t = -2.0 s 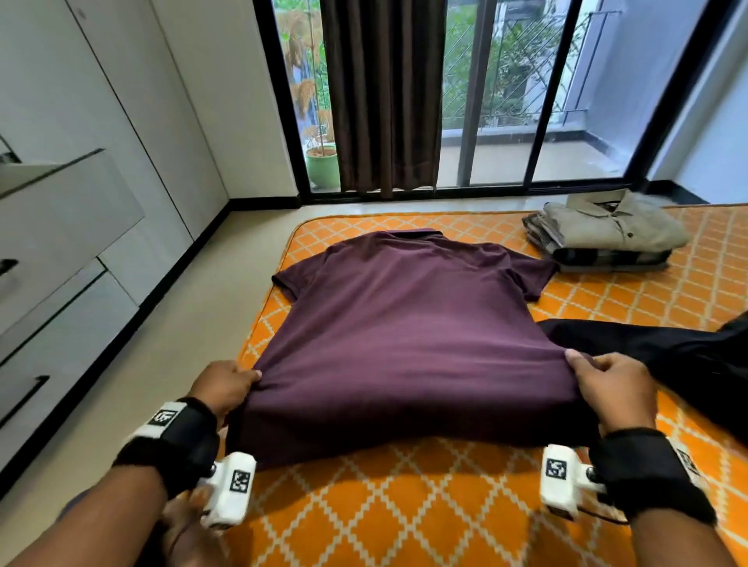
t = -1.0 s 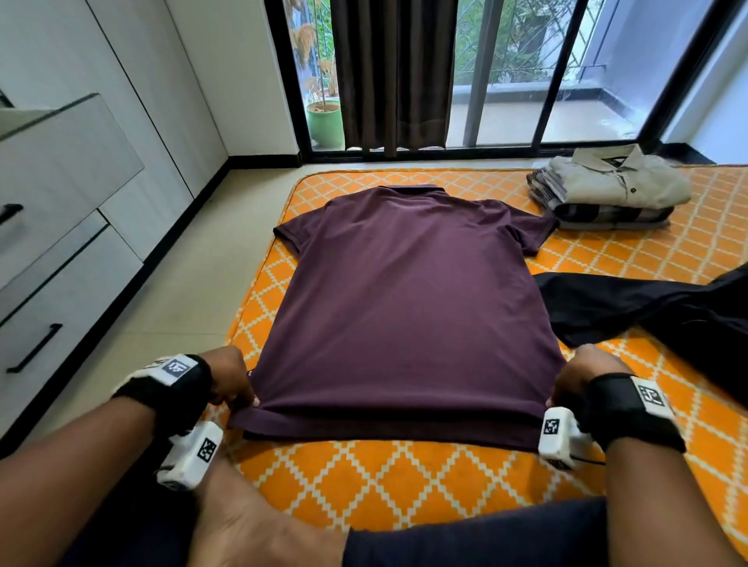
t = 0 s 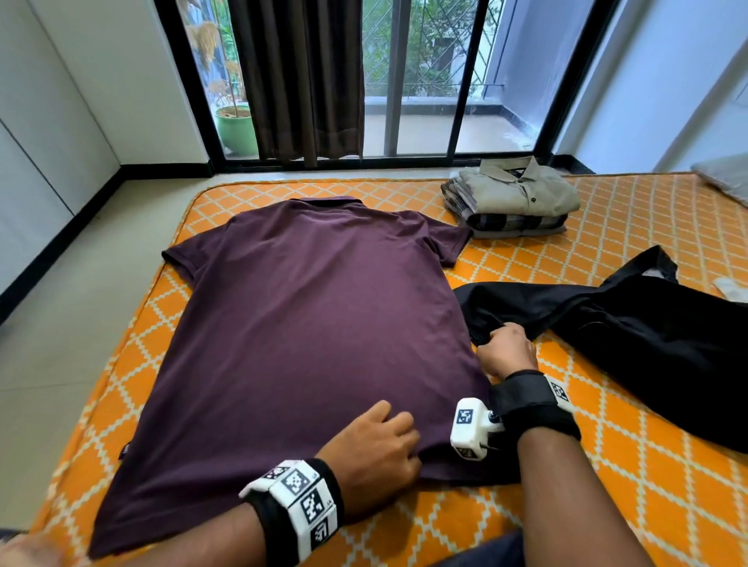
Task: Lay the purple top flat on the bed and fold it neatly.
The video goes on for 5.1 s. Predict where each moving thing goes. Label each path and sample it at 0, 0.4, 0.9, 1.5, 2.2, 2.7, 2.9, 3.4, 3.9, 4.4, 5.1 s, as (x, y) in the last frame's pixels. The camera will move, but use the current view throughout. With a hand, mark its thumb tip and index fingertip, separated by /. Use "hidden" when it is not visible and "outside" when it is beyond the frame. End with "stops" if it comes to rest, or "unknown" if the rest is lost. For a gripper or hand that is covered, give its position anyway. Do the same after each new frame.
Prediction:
purple polo shirt: (321, 345) (321, 345) (321, 345) (323, 359) (321, 357) (314, 361) (313, 362) (326, 331) (326, 331) (316, 296) (320, 294)
black garment: (649, 339) (460, 293) stops
left hand: (401, 478)/(391, 479) (397, 505)/(397, 486) (294, 505)/(285, 466) (240, 534)/(230, 516) (234, 459)/(243, 370) (218, 468)/(239, 356) (217, 470)/(235, 354) (226, 410)/(228, 360) (193, 276)/(181, 267) (164, 225)/(166, 234) (167, 242)/(147, 243)
right hand: (473, 345)/(481, 354) (479, 332)/(476, 321) (436, 346)/(458, 343) (467, 410)/(492, 390) (460, 431)/(493, 388) (510, 430)/(531, 432) (530, 443)/(544, 444) (394, 357)/(411, 327) (249, 288)/(270, 247) (213, 297)/(239, 260) (190, 304)/(210, 255)

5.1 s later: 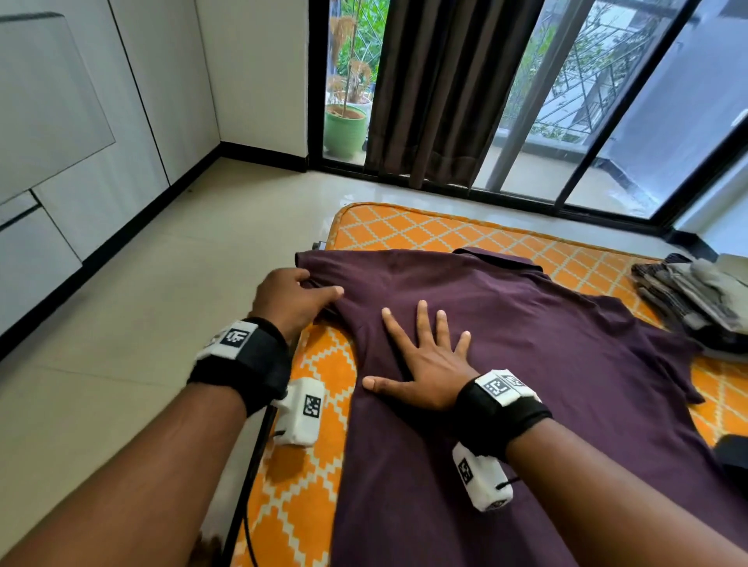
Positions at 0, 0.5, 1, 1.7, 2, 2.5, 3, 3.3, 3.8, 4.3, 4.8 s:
purple polo shirt: (526, 403) (519, 410) (497, 406) (490, 397) (503, 408) (503, 407) (474, 400) (472, 400) (499, 397) stops
left hand: (348, 288)/(310, 274) (355, 304)/(338, 274) (353, 285)/(322, 271) (428, 301)/(396, 242) (430, 378)/(430, 359) (403, 383)/(394, 336) (401, 386)/(399, 339) (400, 385)/(403, 332) (408, 361)/(438, 321) (397, 379)/(409, 354) (438, 421)/(434, 365)
right hand: (365, 382)/(386, 311) (373, 328)/(398, 274) (361, 336)/(400, 269) (412, 276)/(435, 230) (469, 251)/(466, 300) (463, 296)/(471, 295) (406, 264)/(422, 263) (404, 258)/(413, 252) (449, 287)/(466, 294) (457, 300)/(463, 298) (461, 333)/(457, 301)

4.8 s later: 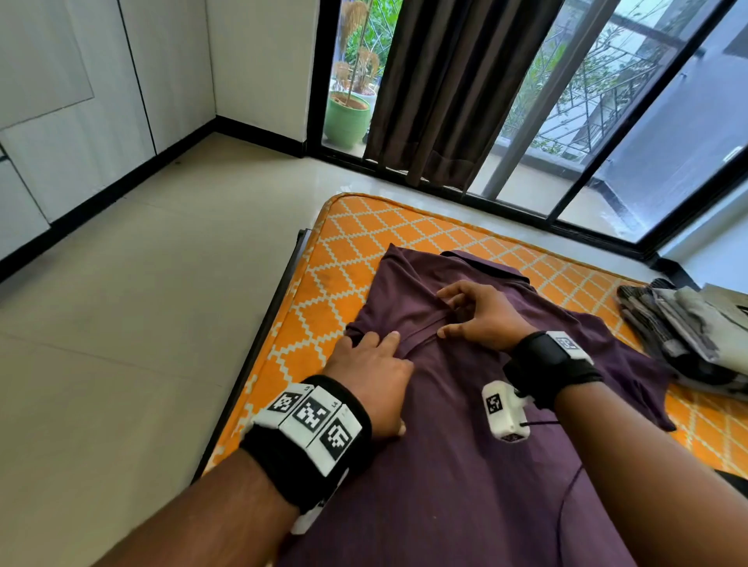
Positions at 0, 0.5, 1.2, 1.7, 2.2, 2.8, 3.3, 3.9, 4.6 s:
purple polo shirt: (473, 409) (476, 409) (480, 416) (495, 427) (479, 434) (497, 435) (497, 436) (519, 485) (576, 528)
left hand: (405, 428)/(408, 368) (436, 404)/(402, 337) (421, 408)/(402, 334) (485, 513)/(498, 403) outside/(529, 467) outside/(531, 466) outside/(527, 466) outside/(520, 469) (663, 445)/(621, 414)
right hand: (441, 337)/(439, 304) (431, 328)/(431, 296) (433, 339)/(409, 285) (607, 346)/(623, 352) (645, 370)/(661, 375) (582, 404)/(583, 385) (550, 431)/(537, 372) (652, 552)/(650, 504) outside

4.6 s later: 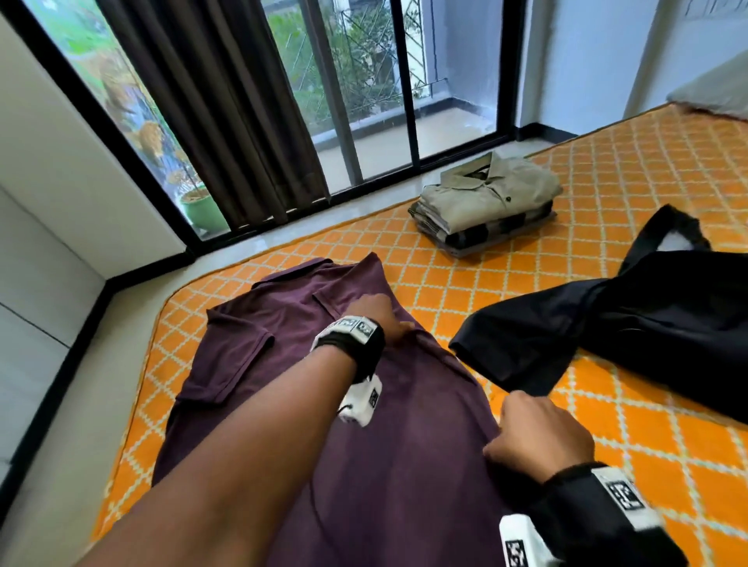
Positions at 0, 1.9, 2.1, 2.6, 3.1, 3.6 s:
purple polo shirt: (356, 427) hidden (306, 489) (285, 493) (273, 504) (273, 504)

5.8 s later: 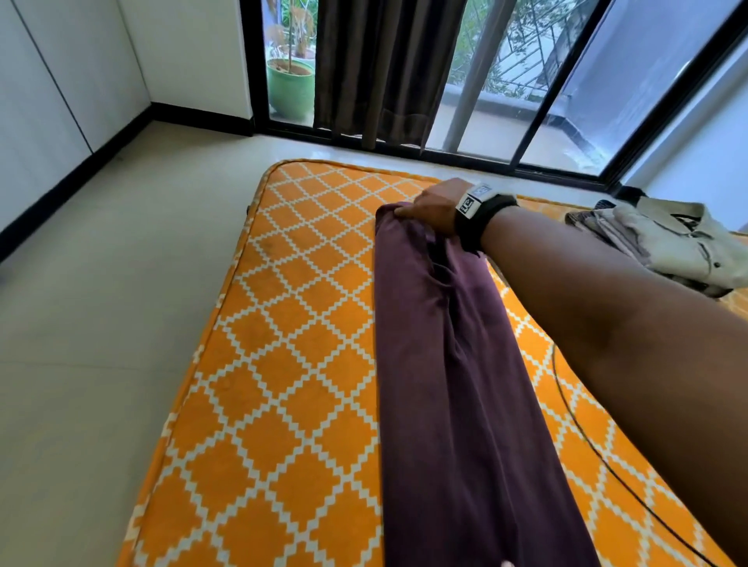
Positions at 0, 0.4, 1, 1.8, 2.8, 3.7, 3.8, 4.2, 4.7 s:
purple polo shirt: hidden hidden hidden (474, 476) (522, 516) (490, 391) (490, 391) (478, 384) (484, 397)

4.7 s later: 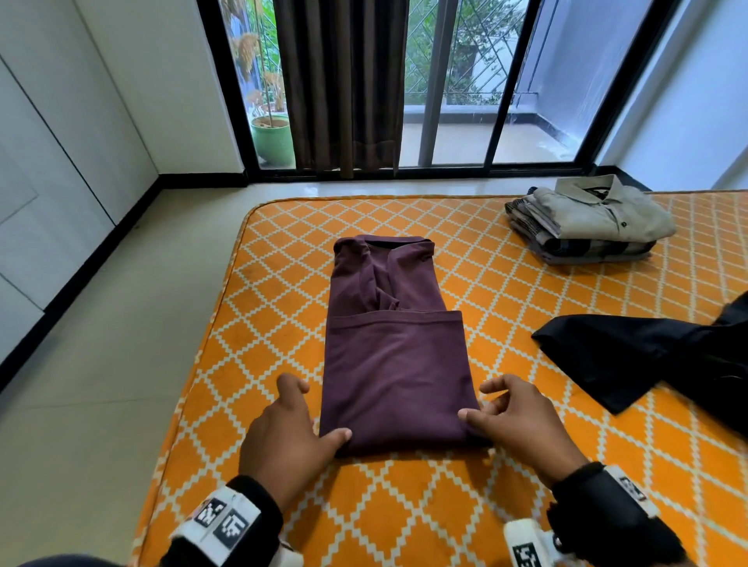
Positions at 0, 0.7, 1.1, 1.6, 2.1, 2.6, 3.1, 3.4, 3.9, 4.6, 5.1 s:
purple polo shirt: (395, 348) (394, 359) (423, 429) (409, 407) (409, 394) (405, 392) (467, 378) (426, 423) (420, 427) stops
left hand: (352, 426)/(311, 390) (340, 434)/(336, 429) (336, 403)/(347, 384) (350, 386)/(353, 360) (368, 377)/(343, 318) (412, 434)/(393, 357) (431, 336)/(433, 301) (389, 433)/(381, 389) (363, 436)/(336, 374) (431, 457)/(417, 405) (416, 462)/(419, 448)
right hand: (458, 410)/(481, 389) (461, 464)/(488, 448) (507, 392)/(512, 397) (449, 393)/(448, 376) (443, 381)/(466, 371) (433, 404)/(439, 378) (462, 321)/(439, 325) (389, 411)/(369, 417) (465, 412)/(486, 391) (445, 412)/(438, 402) (469, 374)/(473, 370)

